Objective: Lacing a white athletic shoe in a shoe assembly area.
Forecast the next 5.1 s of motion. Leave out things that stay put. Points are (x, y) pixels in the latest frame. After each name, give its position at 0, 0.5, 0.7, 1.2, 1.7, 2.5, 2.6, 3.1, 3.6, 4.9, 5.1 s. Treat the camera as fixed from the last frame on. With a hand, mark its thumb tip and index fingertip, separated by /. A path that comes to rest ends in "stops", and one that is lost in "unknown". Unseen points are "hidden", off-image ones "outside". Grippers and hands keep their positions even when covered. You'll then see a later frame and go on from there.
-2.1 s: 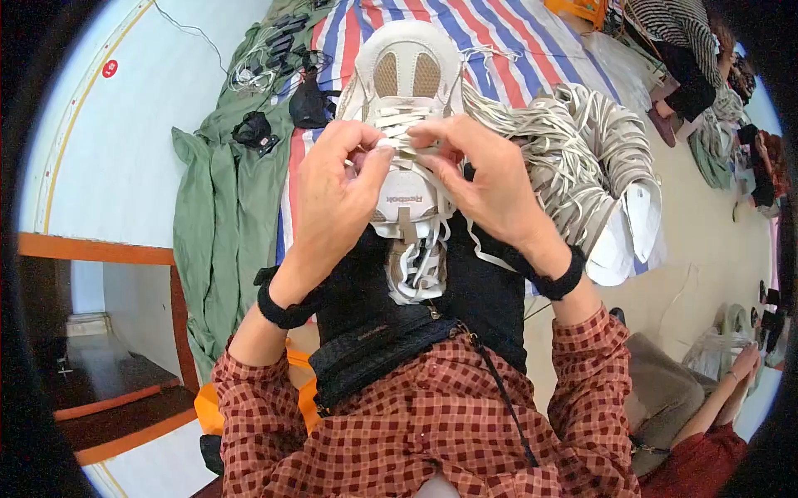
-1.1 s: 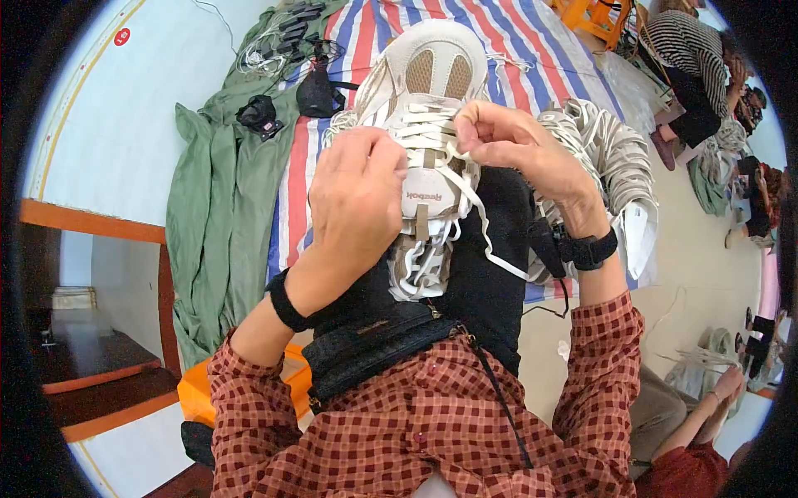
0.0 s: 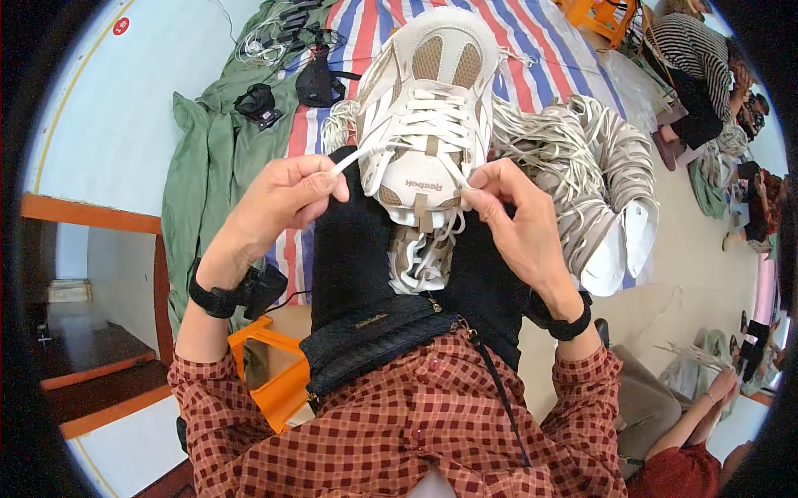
white and tan Reebok shoe upper: (431, 120) (436, 119) (435, 119) (421, 123) (421, 123) (431, 118) (433, 118) (409, 108) (409, 105) (439, 116) (440, 117)
flat white shoelace: (424, 136) (431, 138) (432, 141) (404, 152) (419, 153) (428, 139) (430, 140) (417, 127) (415, 123) (444, 147) (445, 146)
left hand: (324, 168)/(330, 189) (382, 178)/(369, 135) (363, 178)/(358, 130) (171, 187)/(173, 172) (196, 195)/(198, 184) (365, 143)/(366, 137) (369, 144)/(369, 136) (347, 161)/(348, 137) (342, 158)/(363, 133) (407, 150)/(401, 132) (406, 152)/(404, 132)
right hand: (476, 191)/(488, 188) (468, 197)/(494, 145) (485, 201)/(495, 156) (642, 283)/(644, 275) (591, 237)/(586, 232) (477, 169)/(478, 156) (479, 164)/(484, 147) (443, 188)/(461, 156) (429, 189)/(443, 165) (413, 319)/(396, 313) (437, 305)/(427, 298)

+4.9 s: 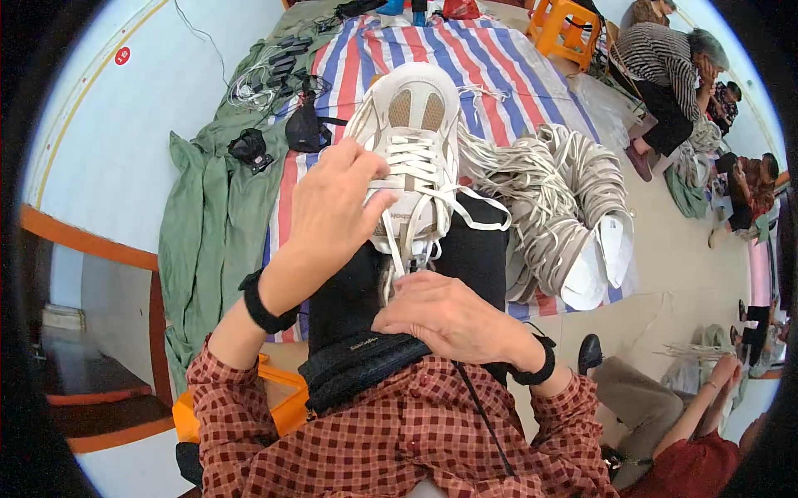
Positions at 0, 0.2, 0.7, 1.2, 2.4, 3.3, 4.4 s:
left hand: (386, 189)/(380, 174) (385, 191)/(382, 174) (368, 198)/(365, 185) (414, 260)/(425, 267) (358, 199)/(350, 194) (152, 195)/(157, 182) (314, 188)/(326, 178)
right hand: (398, 333)/(383, 328) (419, 321)/(410, 316) (542, 311)/(540, 310) (464, 229)/(467, 219) (428, 335)/(419, 328) (617, 282)/(615, 262) (456, 213)/(454, 202)

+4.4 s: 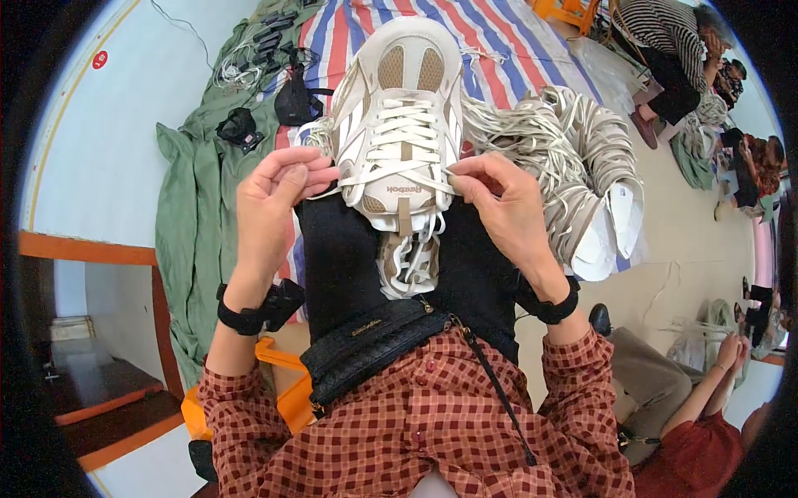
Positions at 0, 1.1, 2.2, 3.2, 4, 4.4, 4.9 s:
flat white shoelace: (401, 159) (383, 158) (379, 143) (403, 151) (404, 149) (401, 152) (403, 158)
left hand: (300, 164)/(314, 152) (312, 218)/(312, 206) (345, 173)/(342, 165) (356, 177)/(356, 157) (373, 204)/(375, 188) (386, 238)/(384, 216) (357, 170)/(364, 160)
right hand: (460, 182)/(457, 170) (336, 242)/(347, 242) (398, 140)/(411, 137) (457, 190)/(461, 163) (429, 242)/(430, 231) (427, 264)/(414, 248) (420, 236)/(399, 257)

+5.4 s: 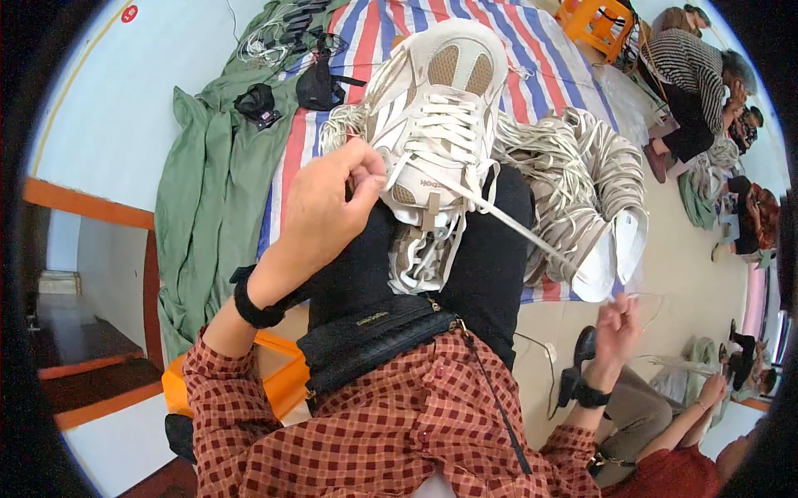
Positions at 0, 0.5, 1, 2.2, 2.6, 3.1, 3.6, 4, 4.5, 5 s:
left hand: (384, 181)/(377, 157) (400, 149)/(395, 141) (386, 190)/(379, 177) (469, 224)/(464, 218) (427, 333)/(415, 337) (368, 184)/(362, 182) (392, 174)/(389, 163) (398, 162)/(405, 151) (408, 204)/(416, 189) (420, 213)/(418, 209)
right hand: (635, 302)/(629, 309) (552, 316)/(539, 321) (544, 306)/(540, 321) (491, 261)/(490, 256) (512, 184)/(517, 182) (480, 223)/(485, 224) (466, 241)/(465, 238) (468, 239)/(466, 238) (512, 253)/(498, 247) (571, 292)/(563, 276)

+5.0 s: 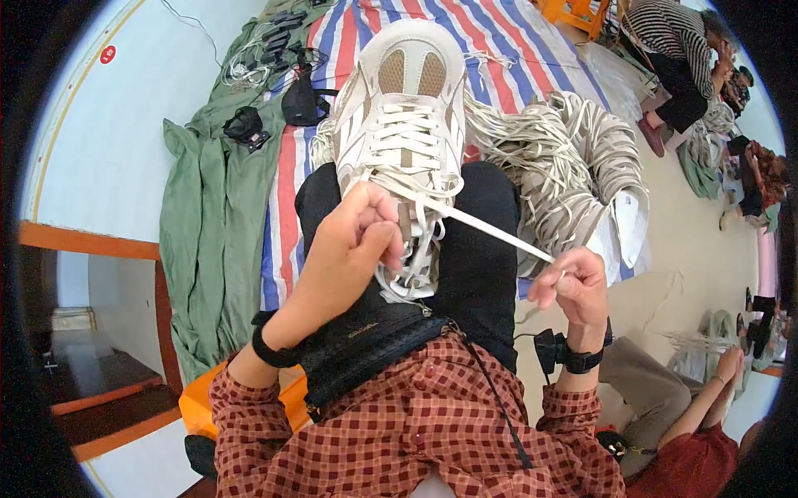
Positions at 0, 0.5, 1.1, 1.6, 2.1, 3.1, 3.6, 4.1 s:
flat white shoelace: (407, 177) (405, 173) (405, 165) (402, 163) (406, 164) (404, 161) stops
left hand: (393, 224)/(392, 220) (418, 250)/(429, 248) (146, 161)/(155, 170) (158, 151)/(161, 138) (413, 246)/(417, 242) (424, 239)/(432, 234) (425, 235)/(432, 232) (430, 235)/(431, 230)
right hand: (563, 287)/(553, 271) (623, 255)/(612, 250) (619, 138)/(612, 129) (486, 202)/(483, 200) (506, 173)/(496, 169) (457, 193)/(464, 191) (461, 179)/(470, 181) (455, 185)/(466, 187)

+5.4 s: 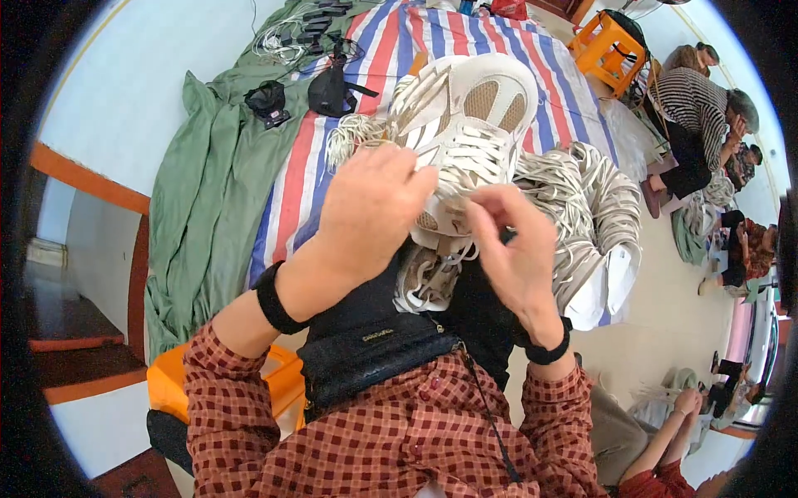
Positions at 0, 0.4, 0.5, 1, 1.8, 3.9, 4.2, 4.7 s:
white and tan Reebok shoe upper: (471, 149) (467, 153) (463, 152) (462, 147) (467, 149) (484, 134) (507, 116) (540, 230)
left hand: (416, 193)/(416, 190) (421, 210)/(419, 193) (417, 214)/(416, 194) (409, 200)/(429, 186) (432, 236)/(449, 213) (391, 218)/(404, 211) (398, 141)/(411, 124) (435, 195)/(447, 138)
right hand: (475, 209)/(477, 201) (476, 240)/(510, 215) (480, 236)/(509, 213) (496, 238)/(492, 210) (450, 271)/(439, 252) (498, 148)/(493, 125) (427, 135)/(441, 115) (436, 264)/(469, 235)

